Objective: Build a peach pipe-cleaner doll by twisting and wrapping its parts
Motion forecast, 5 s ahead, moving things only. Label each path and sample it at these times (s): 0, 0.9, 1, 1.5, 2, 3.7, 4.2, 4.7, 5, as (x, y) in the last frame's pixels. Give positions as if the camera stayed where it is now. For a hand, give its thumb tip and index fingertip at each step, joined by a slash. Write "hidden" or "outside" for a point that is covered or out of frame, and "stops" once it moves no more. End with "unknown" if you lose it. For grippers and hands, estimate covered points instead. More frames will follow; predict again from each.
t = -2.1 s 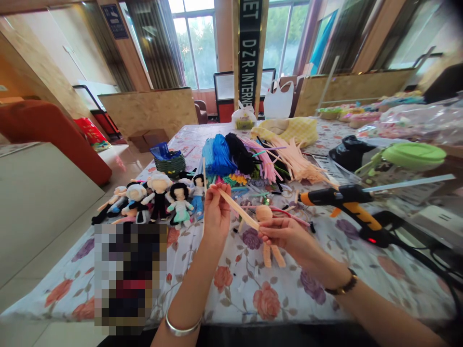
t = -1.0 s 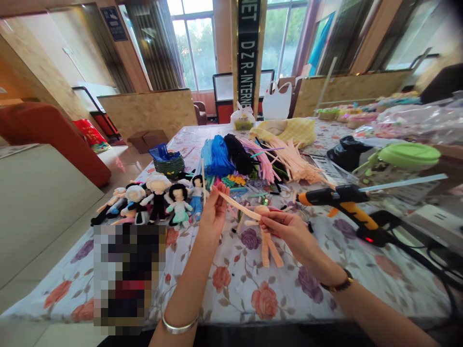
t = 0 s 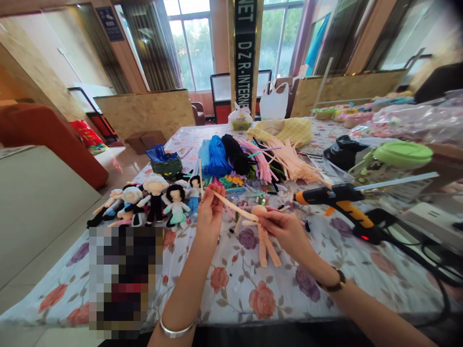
folded peach pipe cleaner: (236, 208) (232, 199) (231, 198) (237, 192) (247, 192) (239, 181) (206, 178) (205, 180) (215, 181)
left hand: (209, 190)/(211, 187) (207, 189)/(216, 182) (214, 188)/(222, 184) (231, 187)/(237, 188) (244, 182)/(251, 181) (242, 182)/(240, 182) (211, 177)/(205, 180) (209, 178)/(205, 181) (219, 180)/(216, 182)
right hand: (260, 219)/(253, 218) (262, 212)/(265, 205) (262, 212)/(265, 205) (260, 225)/(256, 213) (265, 215)/(257, 226) (367, 224)/(378, 238) (339, 231)/(345, 239) (322, 222)/(328, 231) (274, 223)/(271, 221)

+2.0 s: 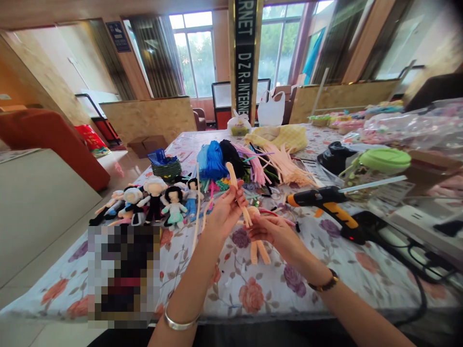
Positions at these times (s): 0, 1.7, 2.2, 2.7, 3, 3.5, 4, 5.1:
folded peach pipe cleaner: (238, 193) (233, 184) (202, 180) (201, 182) (210, 184) (226, 191) (228, 191) (235, 193)
red-handled scissors: (268, 213) (268, 213) (268, 213) (268, 213) (261, 223) (269, 201) (257, 209) (248, 203)
peach pipe-cleaner doll body: (257, 241) (257, 241) (257, 241) (257, 241) (257, 241) (259, 223) stops
left hand: (236, 184)/(243, 184) (235, 185)/(234, 184) (206, 180)/(201, 182) (205, 180)/(201, 183) (214, 182)/(211, 184) (229, 190)/(229, 192) (233, 187)/(231, 194) (236, 194)/(240, 195)
right hand: (254, 214)/(247, 225) (351, 225)/(363, 238) (327, 231)/(332, 239) (310, 223)/(315, 231) (266, 223)/(264, 222) (282, 211)/(277, 208) (256, 209)/(263, 222) (251, 198)/(251, 221)

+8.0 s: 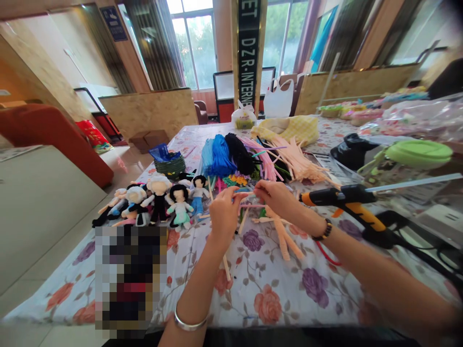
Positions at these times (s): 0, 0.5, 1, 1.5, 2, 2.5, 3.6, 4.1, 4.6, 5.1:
folded peach pipe cleaner: (245, 194) (249, 192) (252, 206) (252, 206) (256, 208) (254, 204) stops
left hand: (243, 192)/(241, 192) (243, 184)/(248, 194) (250, 192)/(250, 191) (249, 193)/(248, 194) (257, 195)/(258, 196) (255, 193)/(256, 196) (257, 196)/(257, 195) (257, 196)/(257, 194) (253, 192)/(253, 193) (251, 191)/(248, 192)
right hand: (255, 190)/(255, 197) (258, 204)/(261, 213) (255, 211)/(259, 225) (258, 214)/(259, 227) (258, 212)/(258, 225) (257, 215)/(255, 226) (258, 217)/(256, 225) (256, 215)/(256, 226) (256, 216)/(262, 231) (257, 217)/(267, 232)

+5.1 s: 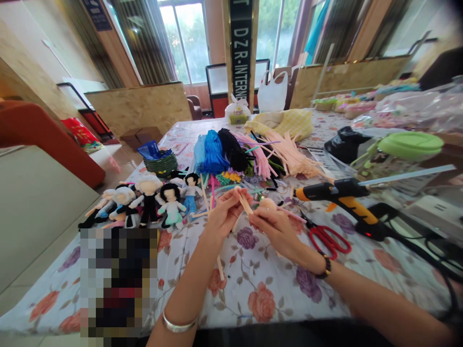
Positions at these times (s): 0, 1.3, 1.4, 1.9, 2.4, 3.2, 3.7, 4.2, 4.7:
folded peach pipe cleaner: (245, 203) (245, 203) (245, 203) (245, 201) (244, 198) (238, 198) (242, 196) (249, 198) (254, 200)
red-handled scissors: (323, 236) (323, 236) (323, 236) (323, 236) (323, 236) (319, 236) (297, 219) (278, 216) (279, 215)
left hand: (242, 190)/(239, 191) (234, 188)/(240, 190) (234, 189)/(239, 190) (235, 187)/(241, 187) (247, 190)/(252, 189) (241, 193)/(243, 189) (252, 195)/(250, 194) (258, 196)/(251, 203) (265, 199)/(256, 206)
right hand: (250, 216)/(260, 231) (252, 213)/(257, 228) (252, 214)/(256, 228) (251, 211)/(255, 227) (254, 212)/(260, 225) (315, 232)/(334, 237) (289, 213)/(290, 221) (272, 207)/(277, 223) (273, 205)/(273, 222)

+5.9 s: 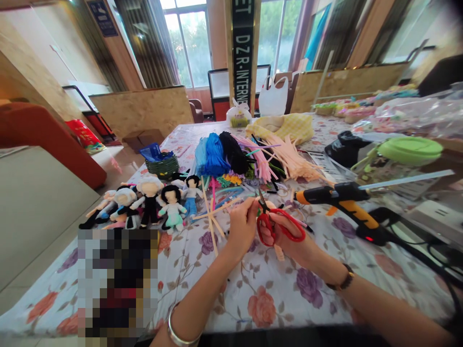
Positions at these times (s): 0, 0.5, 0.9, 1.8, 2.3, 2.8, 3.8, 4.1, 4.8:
folded peach pipe cleaner: (255, 202) (254, 202) (254, 202) (245, 199) (237, 197) (239, 203) (257, 205) (261, 204) (262, 203)
red-handled scissors: (273, 220) (270, 219) (270, 220) (275, 218) (326, 231) (332, 238) stops
left hand: (257, 200)/(257, 216) (255, 200)/(257, 216) (255, 201)/(257, 217) (248, 195)/(252, 210) (240, 195)/(241, 199) (241, 202)/(242, 203) (254, 206)/(257, 208) (256, 206)/(262, 206) (259, 205)/(262, 205)
right hand: (267, 215)/(273, 229) (267, 215)/(270, 232) (266, 216)/(269, 234) (269, 210)/(272, 222) (316, 230)/(336, 238) (294, 216)/(295, 223) (260, 207)/(259, 209) (266, 206)/(262, 208) (265, 204)/(264, 204)

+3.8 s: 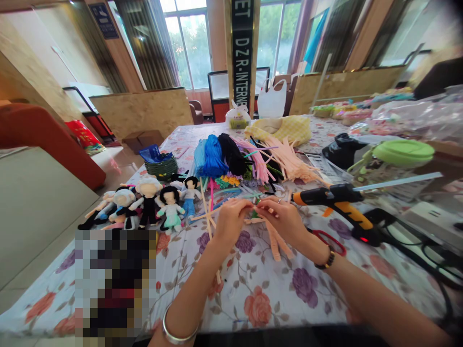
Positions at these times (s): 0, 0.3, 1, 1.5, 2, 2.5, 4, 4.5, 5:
folded peach pipe cleaner: (254, 206) (258, 206) (259, 205) (258, 206) (259, 206) (259, 207) (265, 206) (259, 207) (261, 206)
left hand: (251, 208)/(255, 209) (253, 207)/(259, 208) (256, 207)/(259, 207) (256, 211)/(260, 209) (256, 212)/(261, 210) (256, 212)/(262, 210) (264, 213)/(268, 212) (262, 210)/(258, 221) (263, 209)/(261, 220)
right hand: (258, 209)/(256, 211) (263, 208)/(259, 209) (262, 205)/(261, 206) (259, 209)/(258, 210) (259, 210)/(257, 210) (259, 211)/(257, 212) (267, 206)/(268, 209) (266, 207)/(261, 206) (264, 207)/(258, 205)

